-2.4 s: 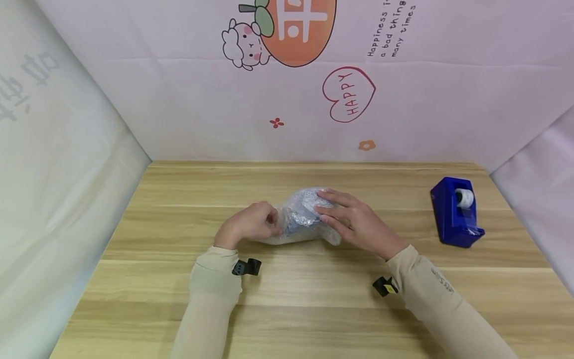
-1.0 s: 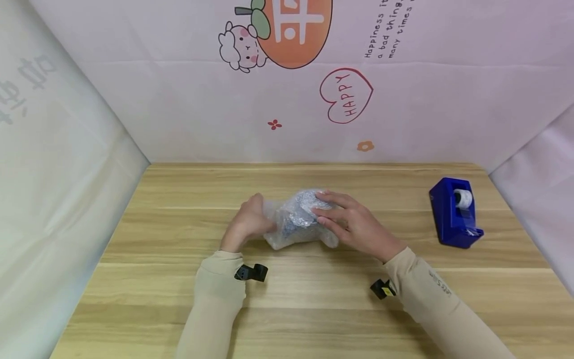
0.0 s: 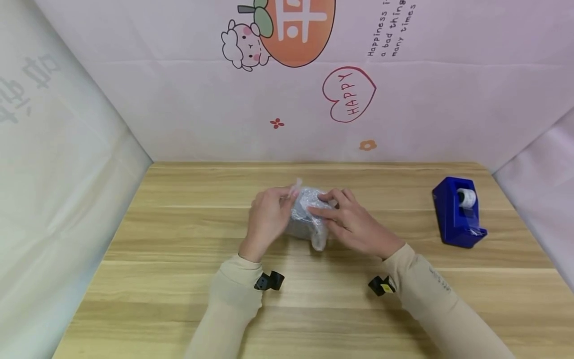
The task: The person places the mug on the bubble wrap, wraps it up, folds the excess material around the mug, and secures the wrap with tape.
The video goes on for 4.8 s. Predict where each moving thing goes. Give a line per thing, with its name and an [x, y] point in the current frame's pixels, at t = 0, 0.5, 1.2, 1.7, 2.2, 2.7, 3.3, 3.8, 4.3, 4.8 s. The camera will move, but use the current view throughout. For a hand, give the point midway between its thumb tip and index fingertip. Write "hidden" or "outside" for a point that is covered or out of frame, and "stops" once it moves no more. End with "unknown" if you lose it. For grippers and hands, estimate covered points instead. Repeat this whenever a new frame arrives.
left hand: [302, 189] [313, 199] [316, 203] [316, 205] [317, 208] [314, 206] [314, 202] stops
right hand: [322, 214] [321, 215] [326, 212] [321, 209] [321, 209] [320, 209] [406, 195] [482, 225] [474, 225] [476, 226]

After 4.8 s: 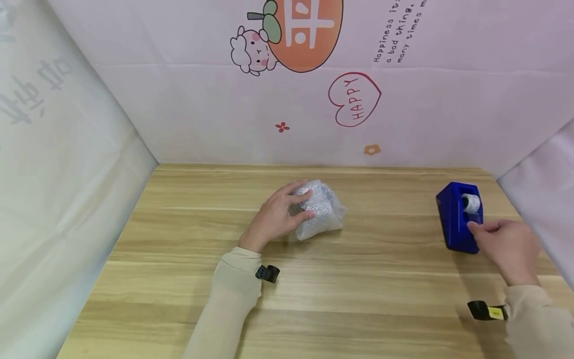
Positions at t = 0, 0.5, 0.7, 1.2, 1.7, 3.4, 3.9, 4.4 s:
blue tape dispenser: [462, 217] [464, 218] [464, 218] [463, 208] stops
right hand: [481, 231] [476, 227] [478, 225] [478, 218] [475, 220] [472, 235] [470, 233] [474, 230]

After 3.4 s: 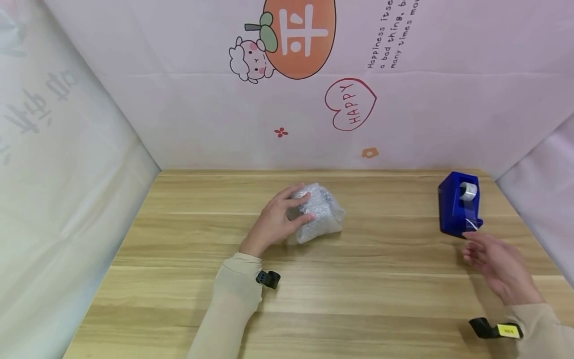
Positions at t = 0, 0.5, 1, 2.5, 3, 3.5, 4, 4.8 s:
strip of clear tape: [472, 225] [471, 228] hidden hidden hidden hidden [344, 225] hidden

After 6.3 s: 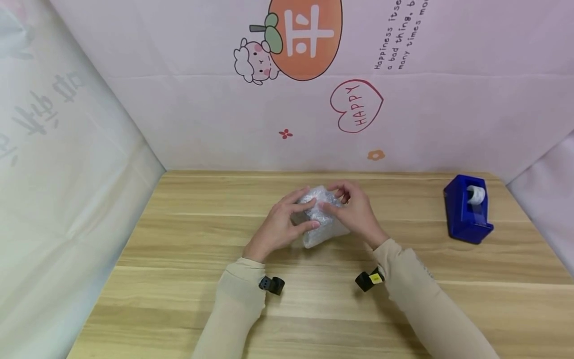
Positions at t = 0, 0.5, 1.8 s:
right hand: [330, 197] [329, 196] [331, 210]

